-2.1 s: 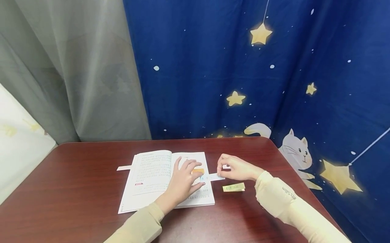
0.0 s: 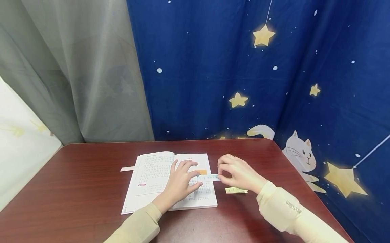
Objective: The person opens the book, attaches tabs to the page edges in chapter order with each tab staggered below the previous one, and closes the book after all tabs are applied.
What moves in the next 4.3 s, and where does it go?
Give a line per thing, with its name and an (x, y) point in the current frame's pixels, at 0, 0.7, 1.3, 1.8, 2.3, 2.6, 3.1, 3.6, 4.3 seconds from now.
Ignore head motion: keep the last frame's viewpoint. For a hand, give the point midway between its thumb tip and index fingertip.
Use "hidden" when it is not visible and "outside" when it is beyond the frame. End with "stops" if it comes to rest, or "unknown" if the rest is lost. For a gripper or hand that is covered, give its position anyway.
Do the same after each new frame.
single blue sticky tab: (209, 178) (210, 178) (214, 176) (227, 170) (233, 167) (234, 166) (234, 168) (233, 168) (228, 166)
blue sticky tab pad: (209, 178) (210, 179) (214, 178) (222, 176) (233, 173) (236, 176) (236, 178) stops
left hand: (198, 180) (199, 180) (201, 179) (210, 178) (220, 176) (224, 179) (225, 180) (224, 182) (205, 166)
right hand: (217, 177) (218, 179) (225, 175) (236, 170) (243, 168) (244, 167) (243, 169) (241, 169) (238, 167)

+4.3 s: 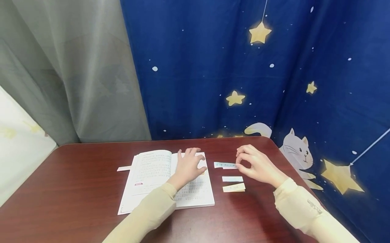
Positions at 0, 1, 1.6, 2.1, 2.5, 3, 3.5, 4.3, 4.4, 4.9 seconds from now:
single blue sticky tab: (225, 165) (216, 166) (216, 169) stops
left hand: (202, 164) (196, 166) (201, 174) (202, 178) (203, 179) (203, 178) (203, 178) (204, 178) (203, 179) (195, 176)
right hand: (234, 165) (220, 165) (221, 167) (221, 168) (221, 169) (221, 169) (220, 169) (220, 170) (220, 170) (220, 160)

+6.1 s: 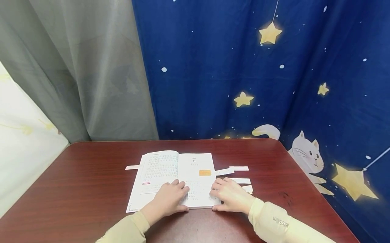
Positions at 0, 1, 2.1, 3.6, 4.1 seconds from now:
single blue sticky tab: (224, 172) (223, 174) (190, 149) (130, 176) (130, 176)
left hand: (184, 202) (180, 200) (170, 185) (183, 205) (183, 202)

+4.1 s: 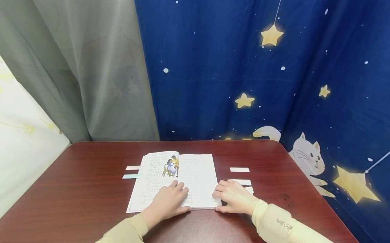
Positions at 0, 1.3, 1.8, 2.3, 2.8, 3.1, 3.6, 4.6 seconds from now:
single blue sticky tab: (131, 176) (138, 172) (125, 176) stops
left hand: (184, 202) (177, 190) (166, 182) (163, 182) (161, 187) (163, 190) (162, 193) (161, 194)
right hand: (212, 204) (212, 203) (212, 204) (212, 204) (211, 203) (210, 203) (198, 189) (170, 170)

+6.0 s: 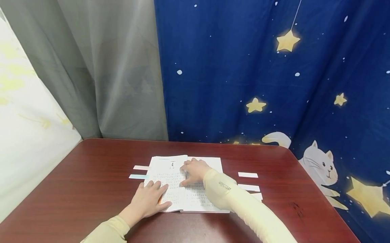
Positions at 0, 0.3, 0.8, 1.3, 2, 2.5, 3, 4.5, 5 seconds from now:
left hand: (165, 195) (165, 195) (165, 195) (165, 195) (166, 195) (165, 195) (166, 195) (220, 179) (235, 186)
right hand: (176, 178) (176, 183) (176, 184) (176, 192) (177, 203) (176, 203) (178, 200) (246, 186) (253, 191)

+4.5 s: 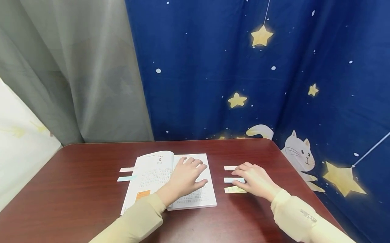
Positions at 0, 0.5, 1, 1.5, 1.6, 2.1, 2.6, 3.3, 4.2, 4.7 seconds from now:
yellow sticky tab pad: (235, 190) (235, 190) (235, 190) (236, 190) (236, 190) (236, 190) (236, 191) (230, 181) (218, 181) (214, 181)
left hand: (203, 174) (218, 180) (224, 187) (223, 191) (222, 191) (223, 191) (224, 189) (216, 178) (203, 178) (197, 182)
right hand: (229, 179) (236, 184) (238, 187) (238, 190) (238, 190) (238, 192) (239, 192) (232, 184) (222, 183) (216, 180)

